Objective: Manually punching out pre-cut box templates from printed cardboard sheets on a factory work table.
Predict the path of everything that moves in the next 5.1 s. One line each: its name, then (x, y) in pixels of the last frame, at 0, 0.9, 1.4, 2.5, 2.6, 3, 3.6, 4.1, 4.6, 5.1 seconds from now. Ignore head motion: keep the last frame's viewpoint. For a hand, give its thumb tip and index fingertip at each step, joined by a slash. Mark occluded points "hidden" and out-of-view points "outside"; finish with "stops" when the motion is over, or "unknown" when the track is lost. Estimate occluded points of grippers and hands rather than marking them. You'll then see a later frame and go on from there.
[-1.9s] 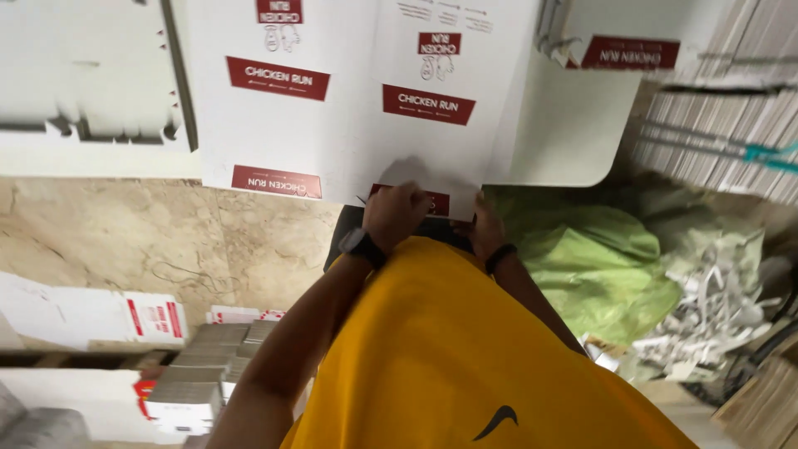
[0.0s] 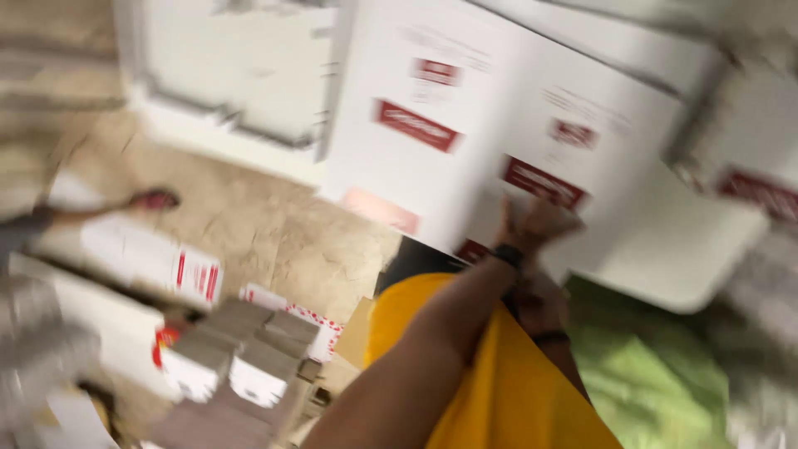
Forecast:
white Chicken Run printed cardboard sheet: (481, 150) (480, 83) (476, 85) (472, 95) (472, 95) (471, 98) (463, 110) stops
left hand: (506, 200)/(542, 189) (525, 218)/(578, 182) (522, 221)/(574, 186) (514, 223)/(569, 181) (510, 235)/(568, 180) (522, 261)/(570, 175) (513, 246)/(567, 176) (495, 218)/(569, 178) (507, 238)/(568, 182) (499, 224)/(569, 182)
right hand: (521, 284)/(521, 276) (562, 207)/(568, 208) (569, 209)/(556, 221) (575, 243)/(549, 248) (568, 241)/(541, 246) (556, 241)/(526, 245) (547, 248)/(510, 252) (547, 254)/(515, 273) (549, 250)/(523, 263) (547, 245)/(526, 268)

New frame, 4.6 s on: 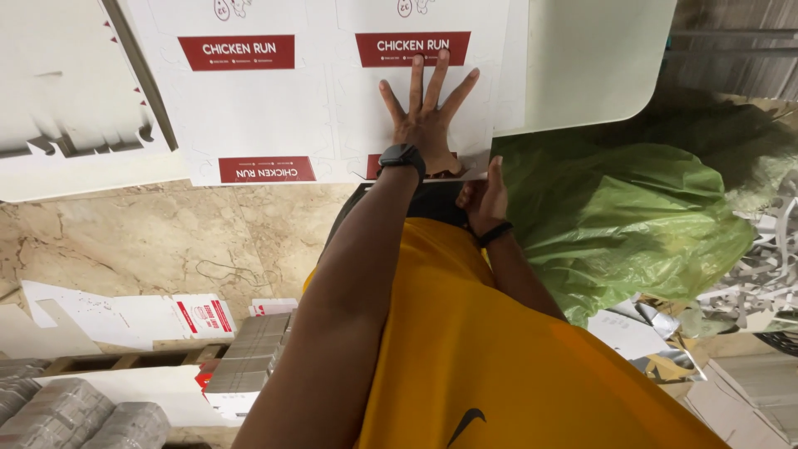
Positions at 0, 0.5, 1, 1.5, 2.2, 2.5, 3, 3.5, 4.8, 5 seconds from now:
white Chicken Run printed cardboard sheet: (324, 44) (327, 42) (328, 30) (325, 28) (315, 33) (311, 37) (314, 33) (319, 30) stops
left hand: (442, 163)/(475, 70) (426, 152)/(477, 70) (461, 149)/(472, 67) (453, 141)/(470, 69) (446, 142)/(468, 69) (438, 153)/(467, 69) (453, 165)/(467, 68) (452, 160)/(465, 66) (457, 160)/(465, 64) (458, 157)/(465, 65)
right hand: (498, 156)/(477, 182) (494, 151)/(481, 185) (481, 136)/(471, 173) (470, 136)/(466, 170) (461, 144)/(463, 180) (457, 145)/(462, 182) (470, 149)/(469, 181) (474, 140)/(475, 172) (475, 139)/(477, 157) (474, 138)/(476, 156)

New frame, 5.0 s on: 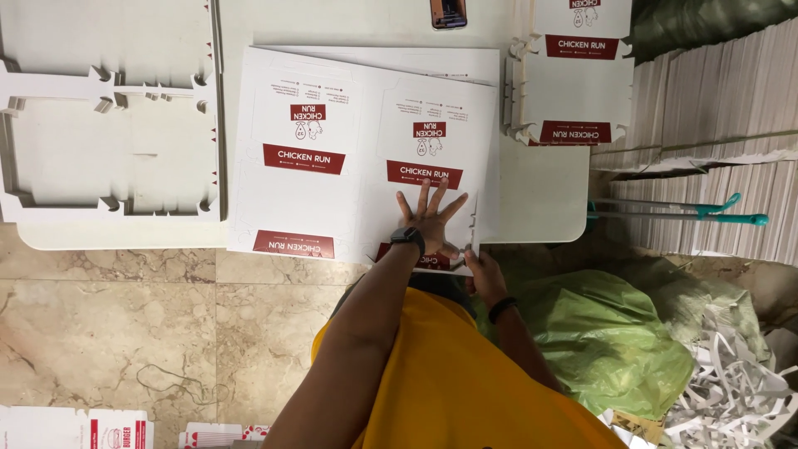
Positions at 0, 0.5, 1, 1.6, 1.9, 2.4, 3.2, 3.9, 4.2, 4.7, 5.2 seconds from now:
white Chicken Run printed cardboard sheet: (364, 162) (364, 162) (365, 162) (365, 163) (363, 163) (364, 162) (367, 163) (370, 172) (370, 170) (371, 168) (376, 178)
left hand: (457, 259)/(464, 195) (460, 259)/(464, 195) (463, 259)/(464, 196) (455, 257)/(464, 195) (456, 257)/(464, 195) (459, 258)/(464, 195) (465, 248)/(465, 196) (461, 194)/(450, 167) (481, 144)/(430, 106) (487, 143)/(429, 104) (488, 140)/(430, 104)
right hand: (467, 248)/(467, 264) (468, 248)/(466, 265) (468, 249)/(466, 265) (469, 250)/(467, 267) (466, 249)/(466, 267) (467, 248)/(466, 265) (490, 211)/(500, 218) (485, 140)/(499, 141) stops

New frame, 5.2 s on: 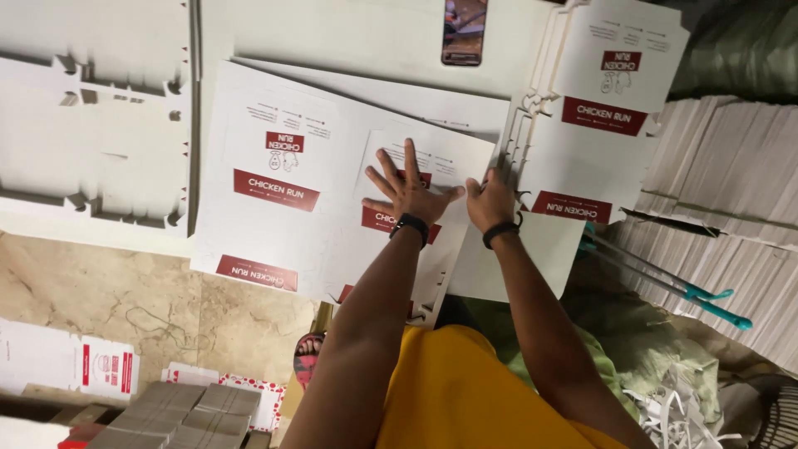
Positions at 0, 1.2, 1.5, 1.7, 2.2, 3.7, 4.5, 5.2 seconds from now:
left hand: (461, 188)/(407, 136) (466, 179)/(405, 135) (462, 182)/(403, 136) (463, 182)/(403, 136) (468, 169)/(406, 116) (452, 180)/(405, 125) (444, 213)/(414, 163) (445, 222)/(415, 164)
right hand: (468, 175)/(481, 179) (468, 174)/(483, 172) (468, 178)/(480, 175) (468, 171)/(487, 164) (467, 165)/(478, 169) (463, 166)/(470, 161) (479, 173)/(457, 204) (489, 171)/(467, 189)

